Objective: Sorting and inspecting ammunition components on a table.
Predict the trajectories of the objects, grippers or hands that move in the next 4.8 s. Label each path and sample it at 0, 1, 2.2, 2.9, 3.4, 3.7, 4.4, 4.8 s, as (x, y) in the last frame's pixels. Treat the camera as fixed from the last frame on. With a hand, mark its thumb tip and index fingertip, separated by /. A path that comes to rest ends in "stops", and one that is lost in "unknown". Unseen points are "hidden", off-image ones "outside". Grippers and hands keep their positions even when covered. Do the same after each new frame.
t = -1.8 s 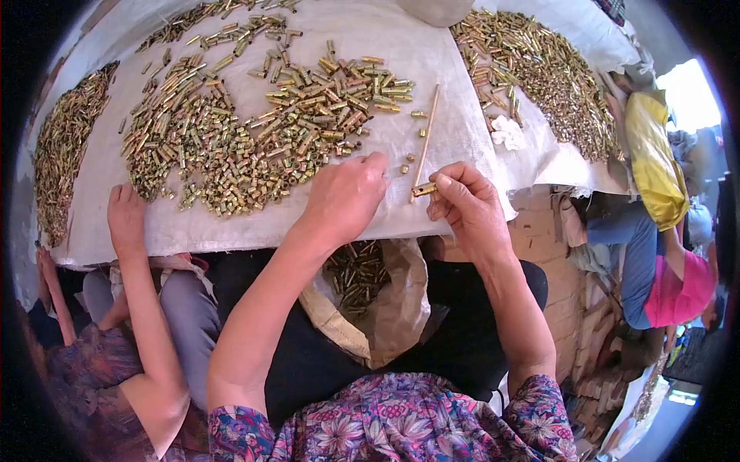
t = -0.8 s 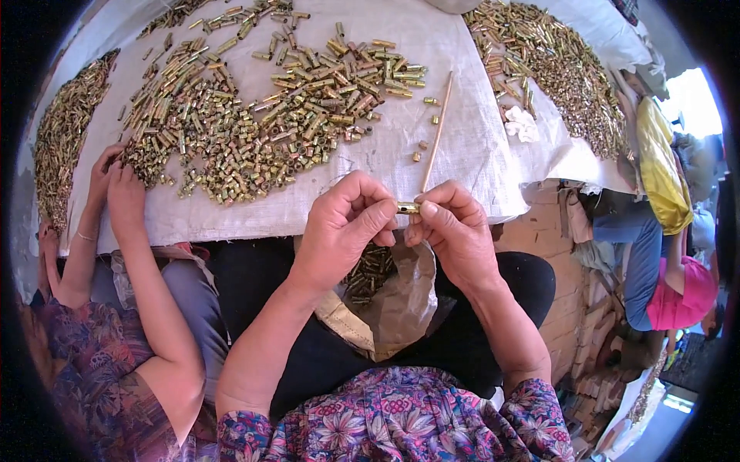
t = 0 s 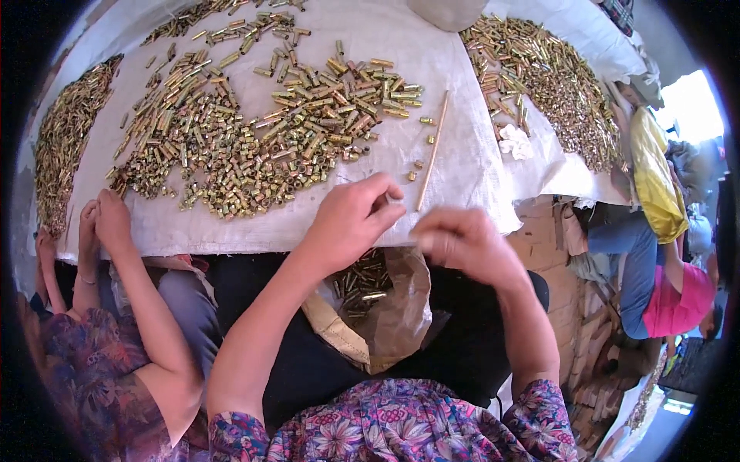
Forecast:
brass tube: (395, 113) (430, 165) (418, 263) hidden hidden hidden hidden hidden
brass tube: hidden hidden hidden hidden (393, 111) (392, 192) (398, 229) (406, 209)
left hand: (399, 214)/(392, 200) (400, 181)/(395, 172) (411, 265)/(411, 257) (414, 168)/(412, 162) (402, 177)/(395, 170) (388, 203)/(378, 198) (396, 222)/(388, 226) (377, 203)/(382, 205)
right hand: (419, 243)/(420, 238) (445, 171)/(437, 168) (428, 252)/(418, 255) (435, 101)/(436, 94) (410, 114)/(411, 102) (407, 206)/(399, 183) (406, 216)/(401, 211) (424, 201)/(416, 200)

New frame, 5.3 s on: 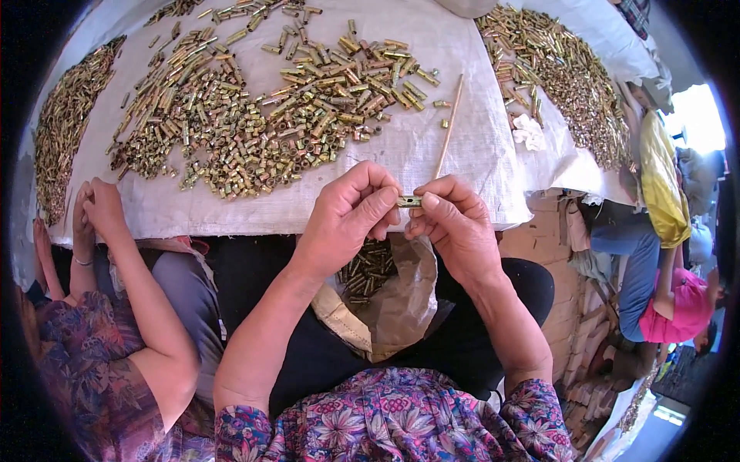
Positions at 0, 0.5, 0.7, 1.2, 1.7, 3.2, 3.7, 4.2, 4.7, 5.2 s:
brass tube: (409, 201) (416, 209) (417, 213) (416, 215) (417, 216) hidden hidden hidden hidden hidden
brass tube: (428, 77) (428, 77) (428, 77) (428, 77) (428, 77) (428, 77) (434, 79) (428, 196) (409, 212) (407, 256)
small brass plug: (444, 124) (444, 124) (444, 124) (444, 124) (444, 124) (444, 106) (426, 139) (397, 192) (394, 209) hidden
left hand: (396, 189)/(394, 198) (402, 207)/(396, 210) (404, 213)/(396, 212) (401, 205)/(398, 209) (403, 210)/(398, 212) (437, 127)/(446, 119) (418, 146)/(418, 138) (386, 191)/(393, 187) (386, 203)/(386, 204) (396, 251)/(399, 240)
right hand: (430, 195)/(421, 195) (436, 205)/(428, 204) (434, 205)/(427, 206) (436, 212)/(425, 212) (435, 216)/(427, 215) (455, 90)/(456, 89) (436, 94)/(432, 78) (442, 179)/(439, 181) (431, 194)/(428, 198) (423, 235)/(417, 238)

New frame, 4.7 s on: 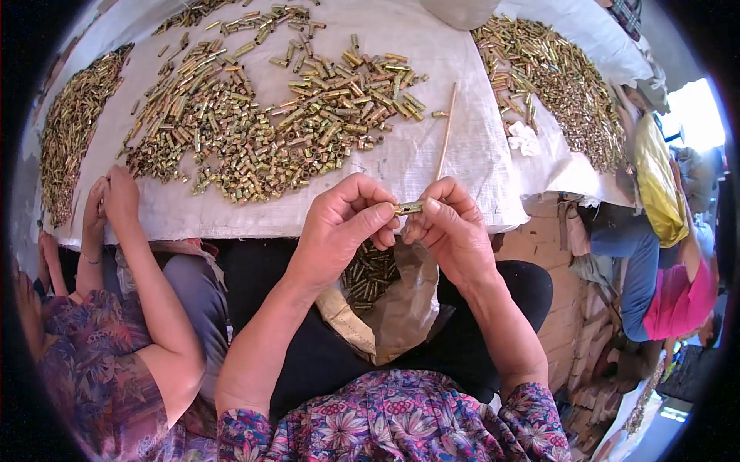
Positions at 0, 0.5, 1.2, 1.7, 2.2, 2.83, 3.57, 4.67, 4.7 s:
brass tube: (409, 208) (408, 248) hidden hidden hidden hidden hidden hidden hidden
brass tube: (414, 102) (414, 102) (413, 103) (425, 125) (409, 186) (411, 226) hidden hidden hidden
brass tube: (441, 114) (441, 114) (441, 114) (441, 114) (441, 114) (441, 114) (434, 113) (426, 150) (426, 154)
small brass plug: hidden hidden hidden (375, 150) (396, 186) hidden hidden hidden hidden
left hand: (389, 205)/(389, 206) (398, 249)/(401, 240) (382, 141)/(378, 135) (370, 150)/(373, 149) (388, 181)/(387, 185) (404, 224)/(405, 219) (374, 165)/(366, 159) (365, 151)/(357, 145) (365, 151)/(358, 145)
right hand: (431, 198)/(428, 201) (423, 234)/(418, 238) (421, 102)/(421, 96) (430, 124)/(427, 117) (424, 180)/(424, 185) (427, 219)/(427, 223) (440, 117)/(440, 111) (439, 157)/(436, 149) (441, 164)/(437, 155)

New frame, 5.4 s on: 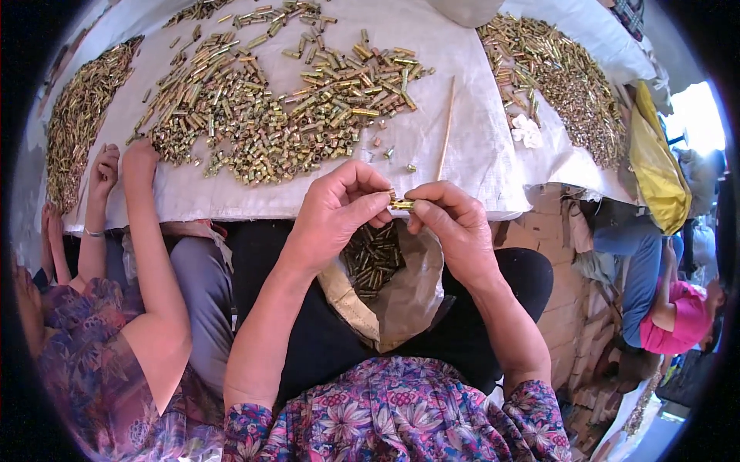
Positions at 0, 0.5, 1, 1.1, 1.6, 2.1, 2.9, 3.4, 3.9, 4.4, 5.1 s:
brass tube: (402, 204) (393, 207) (402, 235) (407, 227) (403, 219) (404, 225) (401, 218) (401, 232) (402, 244) hidden hidden
brass tube: (409, 100) (409, 100) (409, 100) (409, 100) (409, 100) (409, 100) (409, 100) (409, 100) (409, 100) (406, 96) (418, 180)
small brass plug: (388, 152) (388, 152) (388, 152) (388, 152) (388, 152) (388, 152) (388, 152) (388, 152) (388, 152) (389, 168) (389, 192)
left hand: (382, 193)/(385, 189) (379, 203)/(378, 201) (390, 229)/(394, 228) (393, 224)/(395, 225) (382, 212)/(384, 216) (392, 227)/(391, 224) (387, 219)/(386, 222) (393, 234)/(390, 233) (393, 251)/(395, 244) (390, 162)/(384, 150) (383, 186)/(389, 185)
right hand: (418, 206)/(408, 199) (412, 211)/(404, 204) (419, 239)/(411, 236) (422, 237)/(417, 233) (417, 234)/(416, 225) (419, 234)/(417, 229) (413, 234)/(413, 230) (417, 241)/(418, 237) (416, 255)/(412, 253) (418, 100)/(421, 89) (419, 180)/(420, 169)

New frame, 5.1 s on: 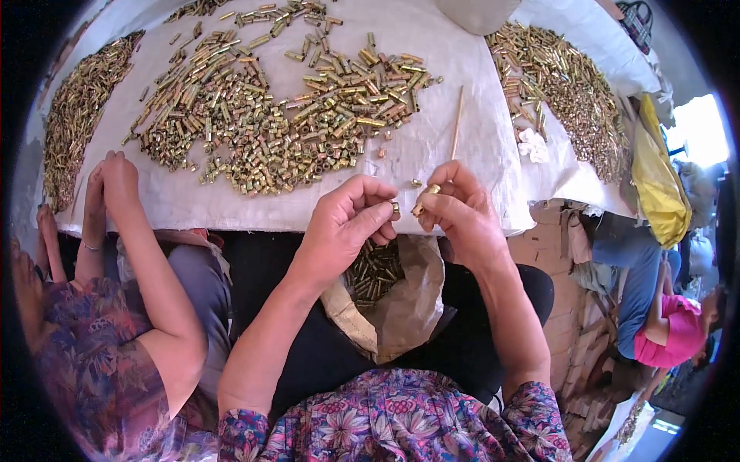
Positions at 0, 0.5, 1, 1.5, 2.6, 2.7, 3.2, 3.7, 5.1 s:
brass tube: (425, 201) (410, 229) (413, 248) hidden hidden hidden hidden hidden hidden
brass tube: (415, 100) (415, 100) (415, 100) (415, 100) (393, 207) (388, 213) (390, 260) hidden hidden
small brass plug: (394, 210) (398, 228) hidden hidden hidden hidden hidden hidden hidden
small brass plug: (415, 182) (415, 182) (415, 182) hidden (379, 212) (376, 216) hidden hidden hidden
left hand: (388, 203)/(394, 202) (391, 220)/(390, 223) (401, 245)/(401, 242) (411, 209)/(408, 194) (370, 208)/(371, 209) (369, 212)/(370, 213) (385, 265)/(384, 254) (336, 182)/(327, 175) (359, 194)/(356, 187)
right hand: (425, 197)/(426, 185) (426, 218)/(434, 217) (424, 247)/(426, 242) (431, 222)/(433, 217) (413, 193)/(413, 194) (412, 201)/(410, 202) (408, 244)/(406, 246) (403, 188)/(405, 187) (411, 202)/(406, 201)

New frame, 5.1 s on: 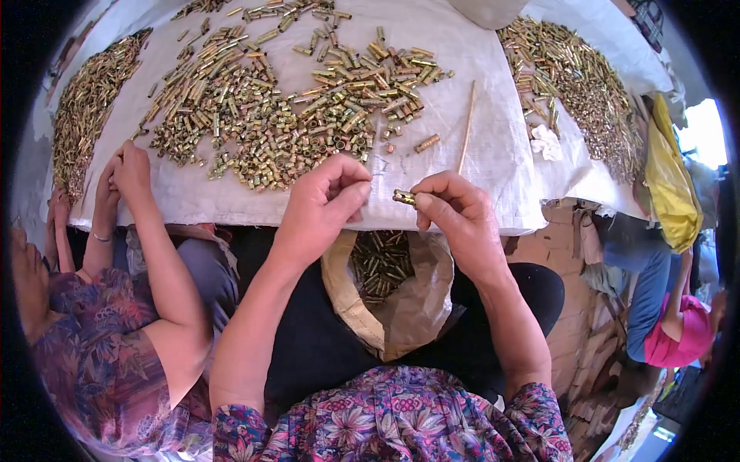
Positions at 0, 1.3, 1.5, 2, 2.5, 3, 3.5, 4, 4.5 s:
copper-tinted brass tube: (427, 143) (420, 139) (417, 140) (412, 197) (406, 220) (417, 263) hidden hidden hidden
small brass plug: hidden hidden hidden (382, 201) (395, 219) hidden hidden hidden hidden
left hand: (367, 189)/(364, 182) (366, 173)/(351, 164) (364, 169)/(350, 162) (371, 196)/(375, 194) (388, 210)/(390, 214) (408, 260)/(412, 254) (360, 181)/(355, 174) (356, 160)/(348, 147) (357, 177)/(352, 173)
right hand: (420, 198)/(415, 197) (439, 146)/(435, 135) (434, 143)/(428, 133) (423, 201)/(416, 193) (416, 225)/(414, 214) (427, 260)/(426, 259) (415, 186)/(415, 177) (368, 125)/(364, 116) (432, 170)/(426, 162)

